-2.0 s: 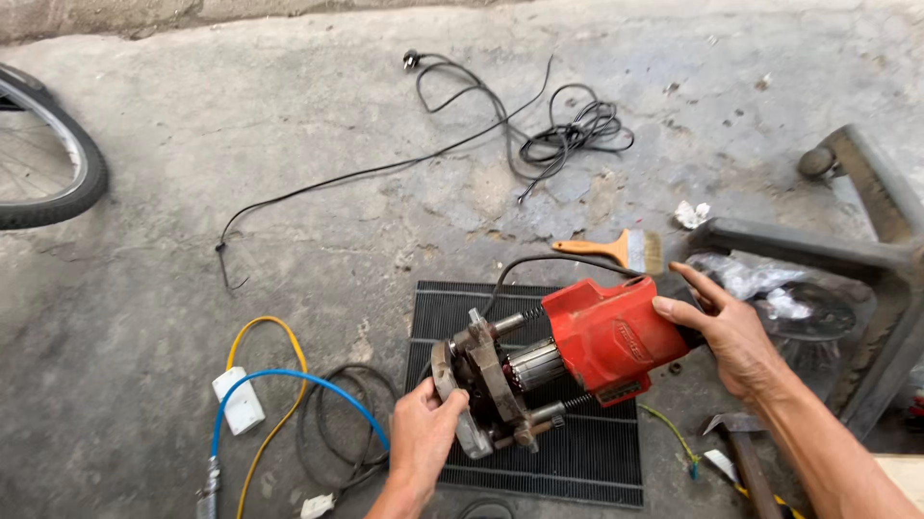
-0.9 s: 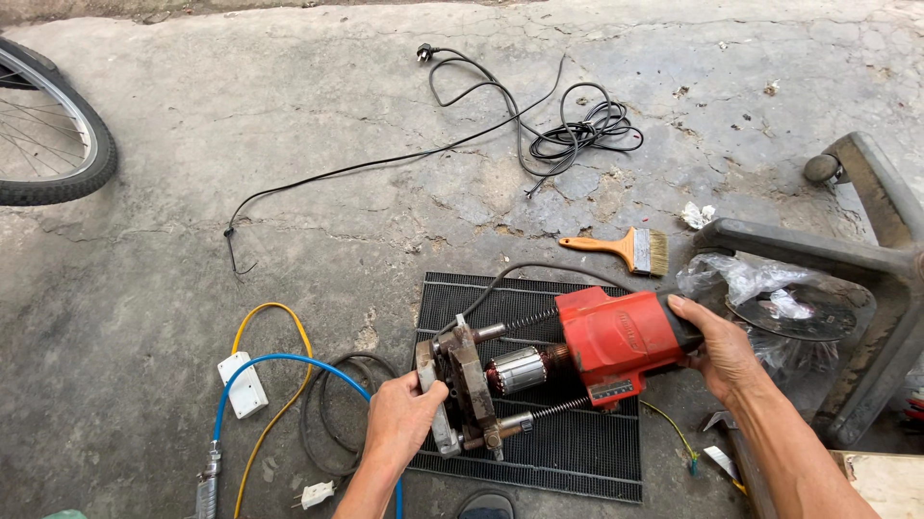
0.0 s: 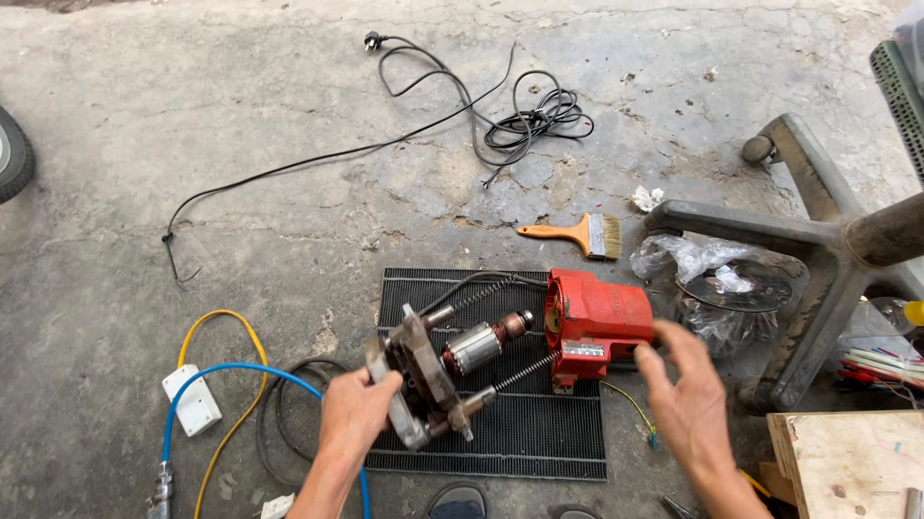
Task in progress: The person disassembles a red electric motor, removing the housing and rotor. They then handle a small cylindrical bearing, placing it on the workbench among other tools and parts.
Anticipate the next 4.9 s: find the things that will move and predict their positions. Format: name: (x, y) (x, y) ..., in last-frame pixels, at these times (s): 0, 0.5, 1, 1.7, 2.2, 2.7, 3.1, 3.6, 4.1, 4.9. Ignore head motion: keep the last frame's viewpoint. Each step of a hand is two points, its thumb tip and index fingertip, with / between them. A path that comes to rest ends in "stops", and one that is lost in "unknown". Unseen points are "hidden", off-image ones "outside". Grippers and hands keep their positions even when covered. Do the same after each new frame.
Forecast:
metal base with springs: (419, 382) (389, 416) (378, 422) (366, 441) (347, 446) (339, 438) (353, 438) (395, 427) (401, 420) (393, 423)
motor rotor with fan: (476, 347) (444, 398) (433, 407) (426, 428) (410, 436) (391, 436) (411, 433) (443, 422) stops
left hand: (394, 382)/(405, 396) (367, 426)/(367, 438) (353, 439)/(353, 451) (338, 469)/(328, 480) (326, 454)/(333, 455) (315, 413)/(322, 429) (299, 420)/(346, 413) (361, 426)/(369, 414) (362, 411)/(377, 421) (354, 411)/(355, 453)
right hand: (643, 351)/(654, 320) (471, 398)/(462, 376) (448, 420)/(429, 386) (439, 447)/(435, 415) (423, 457)/(429, 426) (396, 455)/(403, 423) (416, 456)/(421, 427) (436, 450)/(434, 412) (444, 442)/(433, 402) (449, 443)/(437, 405)

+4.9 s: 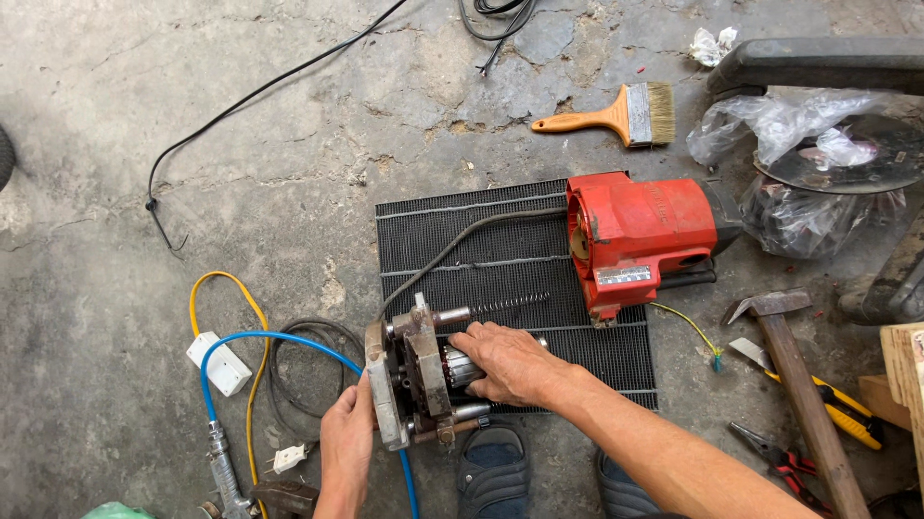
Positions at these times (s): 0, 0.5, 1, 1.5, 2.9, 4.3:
motor rotor with fan: (465, 363) (463, 366) (471, 369) (473, 369) (509, 353) hidden
left hand: (367, 371)/(374, 414) (361, 364)/(382, 405) (347, 376)/(362, 406) (372, 392)/(381, 393) (370, 394)/(385, 375) unknown
right hand: (475, 391)/(459, 352) (474, 394)/(457, 357) (469, 401)/(454, 361) (471, 398)/(453, 363) (513, 383)/(490, 338) unknown

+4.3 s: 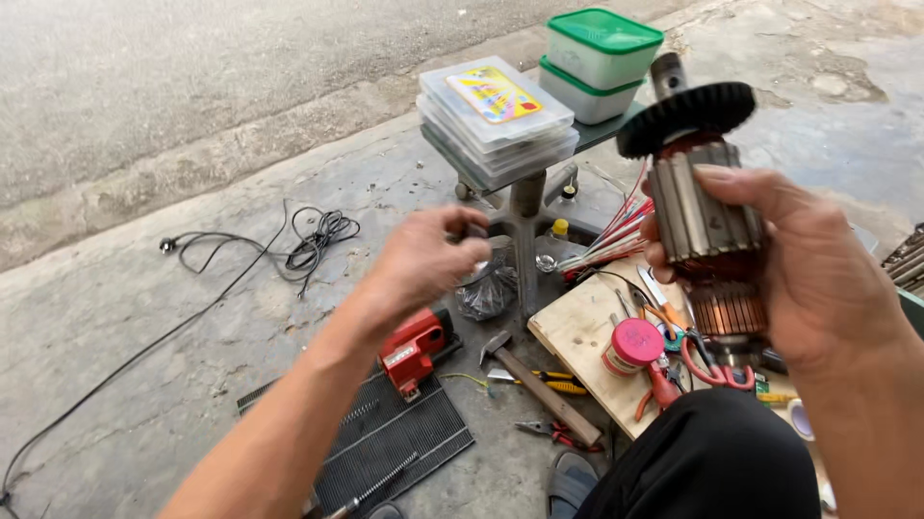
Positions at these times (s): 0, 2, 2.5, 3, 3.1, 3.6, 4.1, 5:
metal base with springs: hidden (288, 448) (288, 448) (288, 448) (288, 448) (288, 448) (288, 448) (253, 474)
motor rotor with fan: (705, 209) hidden hidden (508, 432) (511, 432) (491, 430) (451, 407) (450, 417)
small dark cylindrical bearing: (475, 234) (591, 327) stops
left hand: (485, 250)/(494, 227) (473, 387)/(472, 369) (466, 381)/(464, 369) (460, 370)/(458, 364) (462, 372)/(460, 367) (416, 372)/(411, 368) outside (250, 500)/(247, 478)

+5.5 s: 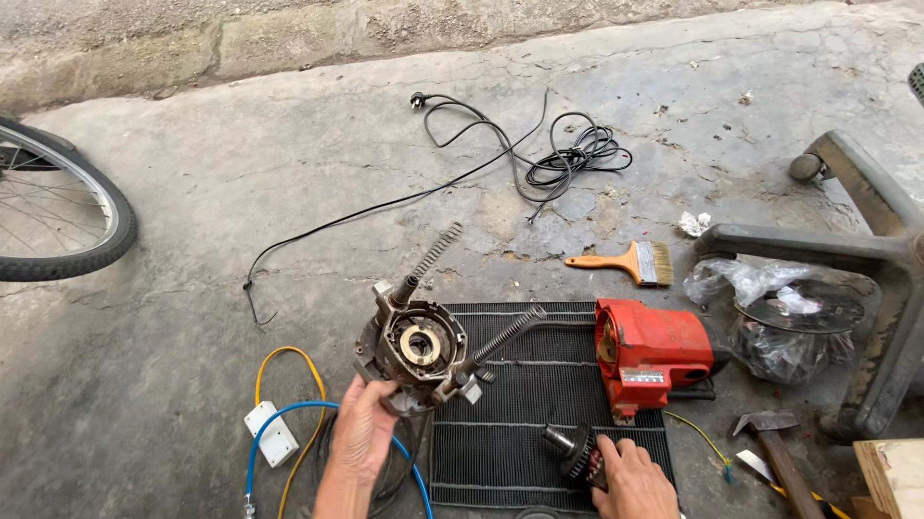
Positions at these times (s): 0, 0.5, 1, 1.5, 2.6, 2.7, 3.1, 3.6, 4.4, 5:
metal base with springs: (416, 350) (433, 323) stops
motor rotor with fan: (598, 461) (620, 479) stops
crumpled clear plastic bag: (748, 283) (748, 283) (729, 273) (821, 253) (692, 259) (626, 256) (507, 340) (518, 357) (542, 392) (542, 392)
black round plate with hole: (801, 307) (801, 307) (801, 307) (795, 289) (703, 224) (642, 213) (519, 307) (534, 314) (564, 328) (564, 328)
tied plastic bag of parts: (787, 349) (787, 349) (787, 349) (787, 349) (787, 349) (787, 349) (784, 335) (864, 358) outside outside
left hand: (395, 385)/(389, 360) (421, 351)/(420, 327) unknown
right hand: (597, 494)/(601, 444) (697, 501)/(719, 465) (745, 295)/(757, 261) (863, 277)/(865, 279) (781, 266)/(747, 276) (796, 292)/(795, 292) (810, 327)/(808, 332) (916, 375)/outside outside outside/(906, 447)

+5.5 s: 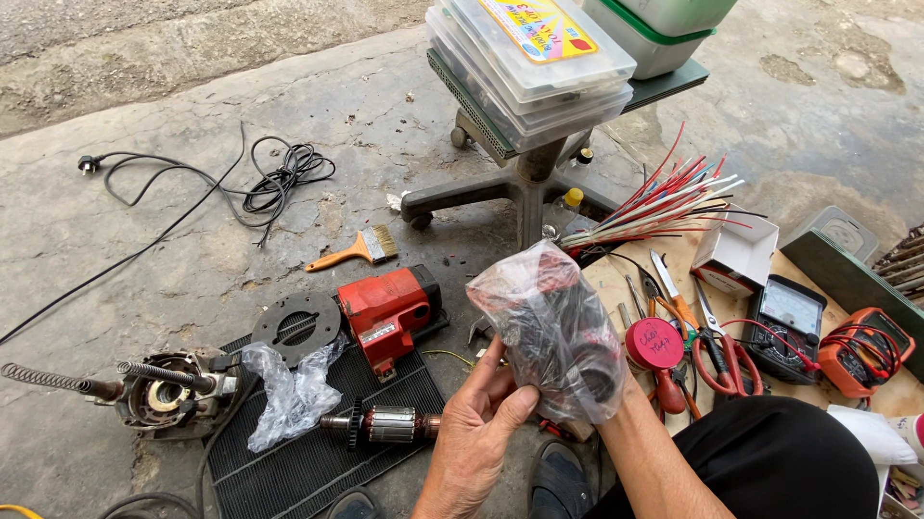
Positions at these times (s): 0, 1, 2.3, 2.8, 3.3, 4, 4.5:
motor rotor with fan: (391, 425) (391, 425) (408, 442) (516, 468) (524, 478) (508, 460) (501, 458)
tied plastic bag of parts: (549, 333) (514, 348) (480, 291) stops
left hand: (534, 393)/(509, 325) (486, 383)/(495, 371) (418, 429)/(395, 434) (534, 457)/(532, 443) (543, 493)/(552, 489) (534, 483)/(503, 441) (519, 476)/(492, 426)
right hand: (560, 305)/(531, 296) (517, 323)/(504, 304) (563, 363)/(549, 354) (566, 366)/(540, 345) (545, 405)/(526, 364) (539, 412)/(524, 354) (538, 415)/(529, 352)

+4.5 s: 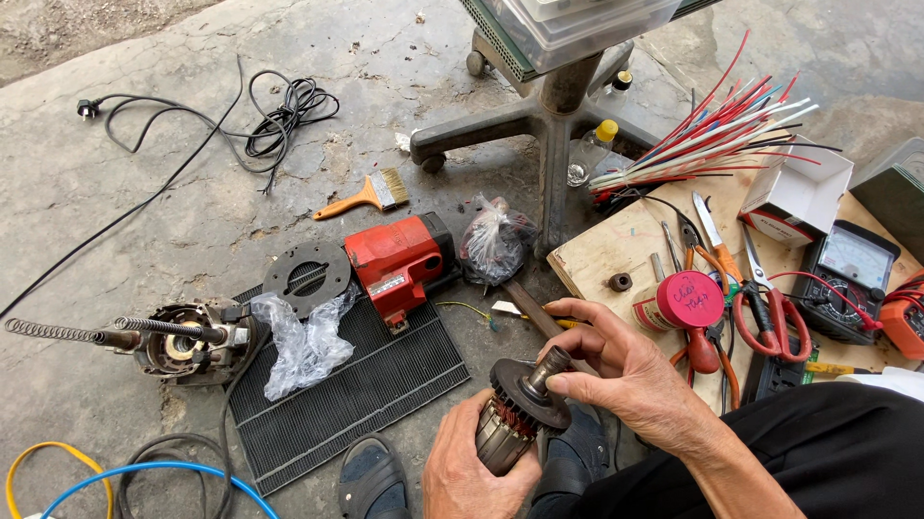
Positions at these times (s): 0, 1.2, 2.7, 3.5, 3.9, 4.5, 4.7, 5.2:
motor rotor with fan: (508, 430) (491, 427) (491, 415) (468, 408) (493, 457) (497, 471) stops
small dark cylindrical bearing: (619, 281) (619, 281) hidden (577, 255) (580, 312) (552, 348) (541, 354) (538, 352)
left hand: (529, 444)/(502, 390) (514, 445)/(480, 384) (506, 440)/(476, 382) (504, 413)/(483, 407) (531, 465)/(515, 446) (536, 486)/(510, 444) (534, 488)/(504, 440) (533, 493)/(504, 450)
right hand: (552, 385)/(545, 313) (551, 384)/(539, 324) (580, 288)/(570, 268) (586, 256)/(570, 245) (596, 299)/(562, 299) (564, 337)/(536, 326) (551, 343)/(528, 331) (549, 340)/(525, 335)

